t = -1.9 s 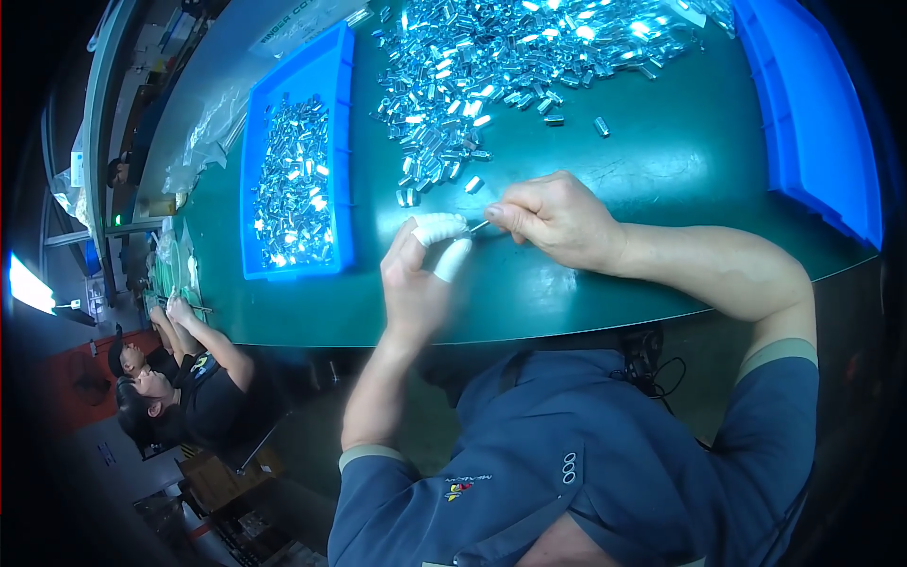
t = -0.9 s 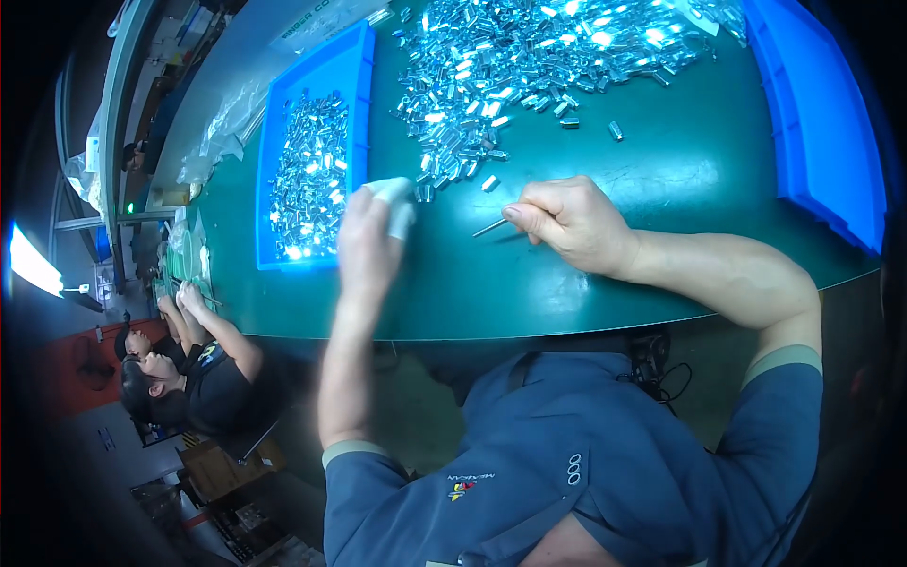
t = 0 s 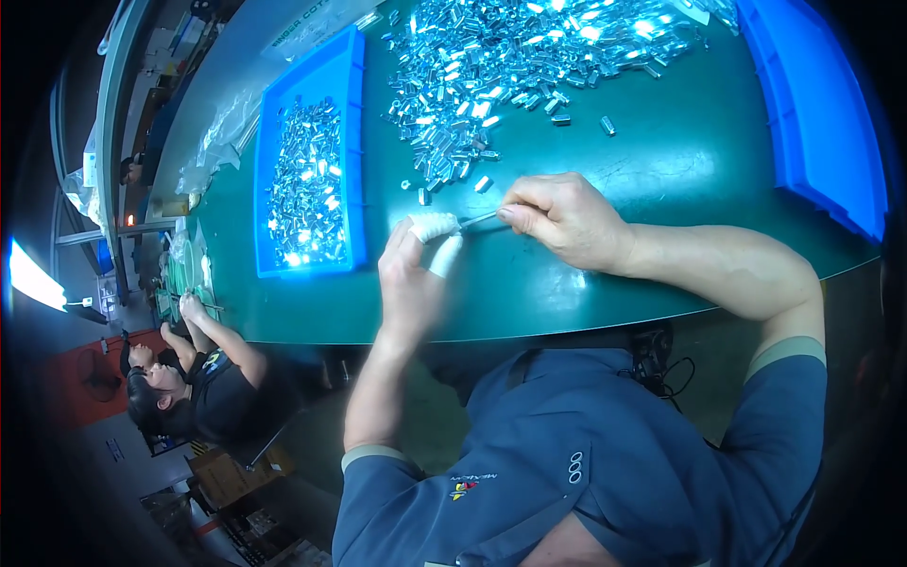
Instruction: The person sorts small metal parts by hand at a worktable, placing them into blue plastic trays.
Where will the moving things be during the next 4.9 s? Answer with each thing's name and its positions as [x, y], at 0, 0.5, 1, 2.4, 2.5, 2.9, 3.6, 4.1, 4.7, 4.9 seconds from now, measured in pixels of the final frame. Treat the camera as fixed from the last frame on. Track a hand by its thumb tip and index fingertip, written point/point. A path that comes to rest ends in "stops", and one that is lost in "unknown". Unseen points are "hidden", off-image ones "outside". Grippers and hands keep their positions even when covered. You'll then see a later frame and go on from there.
thin metal rod tool: [482, 218] [500, 221] [491, 202] [494, 215] [495, 217] [496, 226] [485, 222] [485, 213] [498, 219] [498, 215]
small shiny metal sleeve: [459, 227] [493, 224] [427, 218] hidden hidden hidden hidden hidden hidden hidden
small shiny metal sleeve: [422, 196] [422, 196] [422, 196] [422, 196] [422, 196] [422, 196] [423, 197] [460, 217] [491, 221] [492, 215]
left hand: [457, 241]/[450, 228] [493, 235]/[483, 227] [405, 225]/[398, 215] [472, 231]/[472, 212] [481, 234]/[481, 217] [485, 239]/[483, 225] [418, 209]/[408, 193] [453, 229]/[447, 214] [487, 236]/[482, 221] [493, 229]/[488, 217]
right hand: [504, 215]/[508, 216] [502, 212]/[516, 227] [507, 195]/[522, 219] [508, 203]/[514, 218] [506, 209]/[517, 227] [502, 218]/[521, 234] [501, 206]/[517, 231] [508, 210]/[515, 220] [504, 225]/[523, 230] [503, 216]/[523, 229]

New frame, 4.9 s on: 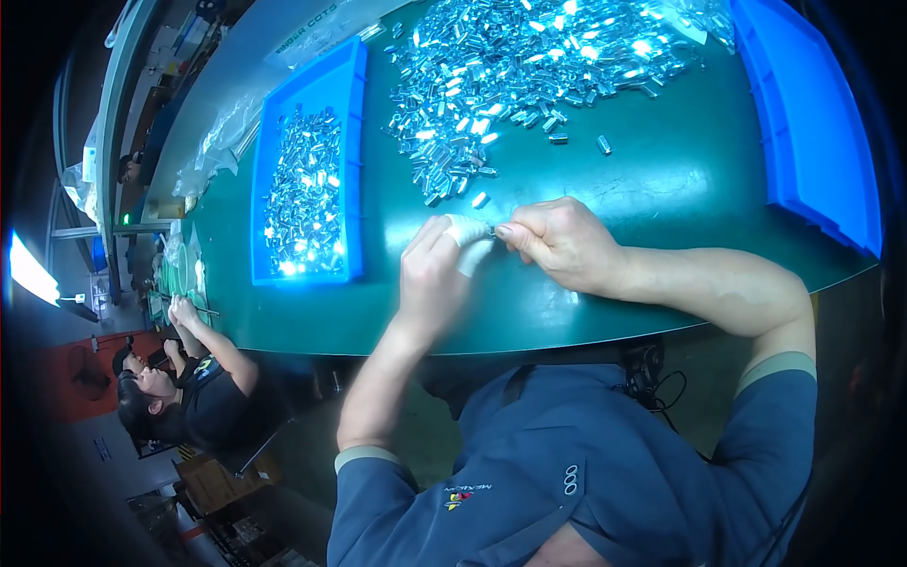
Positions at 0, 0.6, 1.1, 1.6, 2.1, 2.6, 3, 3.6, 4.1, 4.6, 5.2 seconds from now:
thin metal rod tool: [495, 231] [485, 246] [484, 242] [481, 244] [481, 244] [496, 246] [488, 242] [479, 225] [493, 234] [495, 235] [484, 255]
small shiny metal sleeve: hidden hidden [444, 230] [448, 249] [458, 248] [489, 246] [466, 249] hidden hidden hidden hidden
small shiny metal sleeve: hidden hidden hidden [432, 213] [432, 213] [432, 213] [432, 213] [431, 217] [484, 236] [489, 236] hidden
left hand: [489, 245]/[485, 233] [337, 201]/[330, 189] [435, 241]/[435, 222] [446, 261]/[436, 243] [461, 259]/[448, 245] [493, 256]/[480, 243] [465, 257]/[452, 246] [433, 231]/[428, 212] [483, 247]/[475, 234] [486, 248]/[478, 236] [418, 196]/[406, 180]

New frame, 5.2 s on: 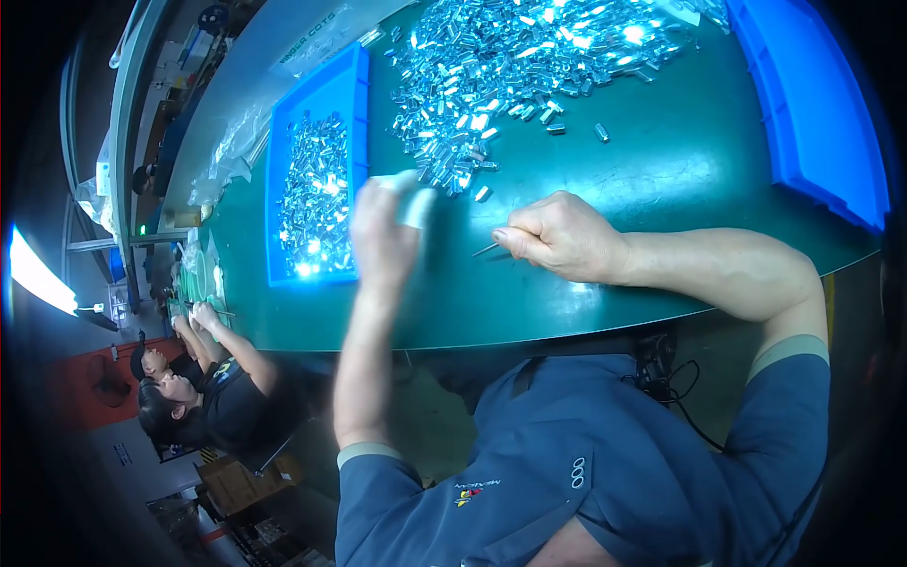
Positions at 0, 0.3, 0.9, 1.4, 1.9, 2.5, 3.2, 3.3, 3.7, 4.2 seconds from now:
thin metal rod tool: [488, 248] [484, 243] [488, 215] [493, 213] [493, 224] [483, 224] [486, 210] [488, 210] [496, 217] [485, 224]
small shiny metal sleeve: hidden [452, 192] [466, 222] [478, 219] [487, 225] hidden hidden hidden hidden hidden
small shiny metal sleeve: hidden hidden hidden hidden hidden hidden [463, 217] [469, 217] [489, 218] hidden
left hand: [422, 194]/[410, 179] [452, 204]/[441, 188] [456, 226]/[453, 209] [469, 226]/[462, 210] [485, 232]/[478, 221] [402, 189]/[388, 176] [463, 229]/[456, 218] [464, 232]/[457, 219] [491, 231]/[484, 218] [334, 212]/[325, 197]
right hand: [499, 236]/[527, 248] [499, 232]/[523, 244] [506, 210]/[514, 220] [506, 204]/[513, 219] [497, 221]/[513, 240] [499, 216]/[517, 240] [506, 201]/[510, 214] [506, 202]/[511, 215] [501, 218]/[521, 231] [501, 210]/[519, 237]

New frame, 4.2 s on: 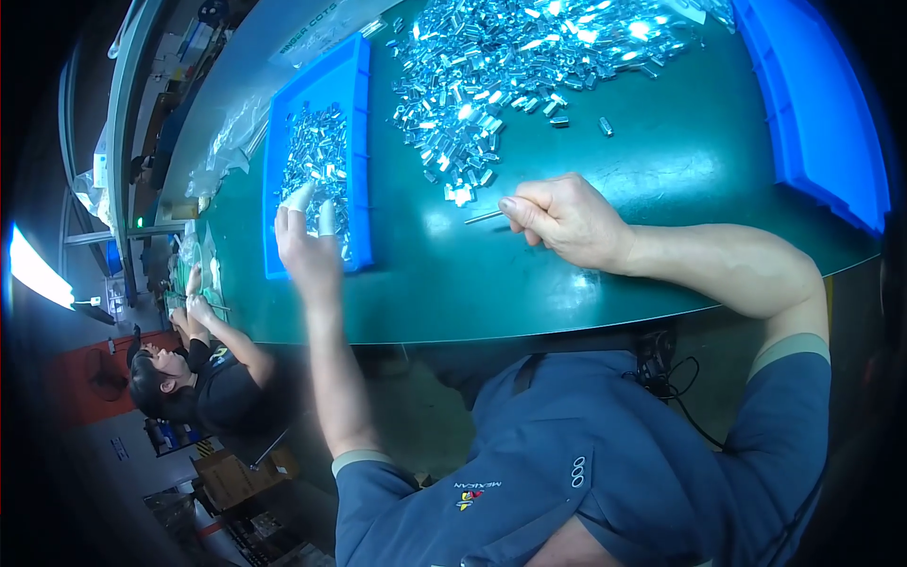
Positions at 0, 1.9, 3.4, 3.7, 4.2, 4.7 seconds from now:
small shiny metal sleeve: hidden [436, 178] [500, 216] [474, 222] hidden hidden
left hand: [333, 202]/[325, 187] [423, 192]/[420, 170] [500, 230]/[495, 214] [468, 232]/[463, 221] [448, 211]/[434, 191] [463, 225]/[460, 207]

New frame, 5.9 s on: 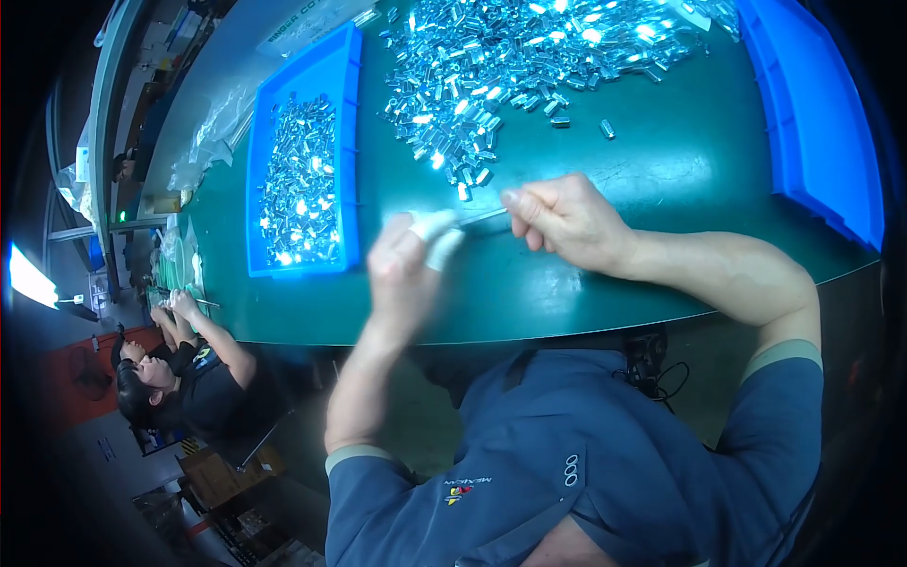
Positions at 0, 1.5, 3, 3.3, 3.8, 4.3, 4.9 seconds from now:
small shiny metal sleeve: hidden hidden hidden hidden [421, 156] [444, 206] [466, 216]
left hand: [452, 232]/[446, 216] [485, 230]/[473, 216] [488, 228]/[477, 215] [354, 204]/[347, 195] [421, 170]/[414, 149] [436, 205]/[434, 189] [453, 222]/[449, 205]
right hand: [503, 202]/[521, 237] [504, 211]/[517, 222] [503, 207]/[517, 226] [503, 191]/[522, 231] [497, 205]/[513, 235] [501, 208]/[513, 221] [506, 203]/[511, 216]

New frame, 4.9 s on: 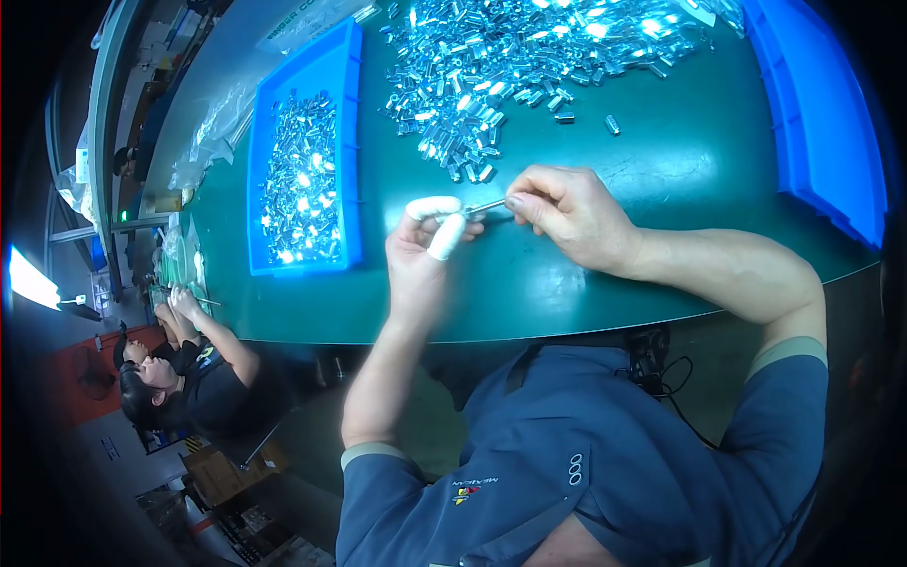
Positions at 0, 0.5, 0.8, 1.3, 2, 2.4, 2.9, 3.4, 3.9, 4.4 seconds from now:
thin metal rod tool: [492, 204] [504, 232] [502, 229] [495, 232] [492, 233] [480, 242] [473, 259] [460, 266] stops
small shiny metal sleeve: [469, 211] [498, 233] [502, 232] [492, 235] hidden hidden hidden hidden hidden hidden
heap of shiny metal parts: [512, 50] [512, 50] [512, 50] [512, 50] [512, 50] [512, 50] [540, 16] outside outside [551, 11]
left hand: [456, 217]/[452, 201] [490, 242]/[486, 223] [490, 246]/[484, 230] [486, 243]/[481, 230] [332, 183]/[330, 160] [286, 166]/[288, 151] [598, 147]/[625, 114] [708, 65]/[713, 37] [642, 84]/[642, 78] [545, 126]/[551, 110]
right hand: [510, 199]/[515, 212] [518, 224]/[527, 232] [507, 225]/[522, 235] [510, 228]/[516, 227] [512, 219]/[525, 230] [499, 231]/[512, 232] [484, 253]/[504, 245] [470, 260]/[491, 254] stops

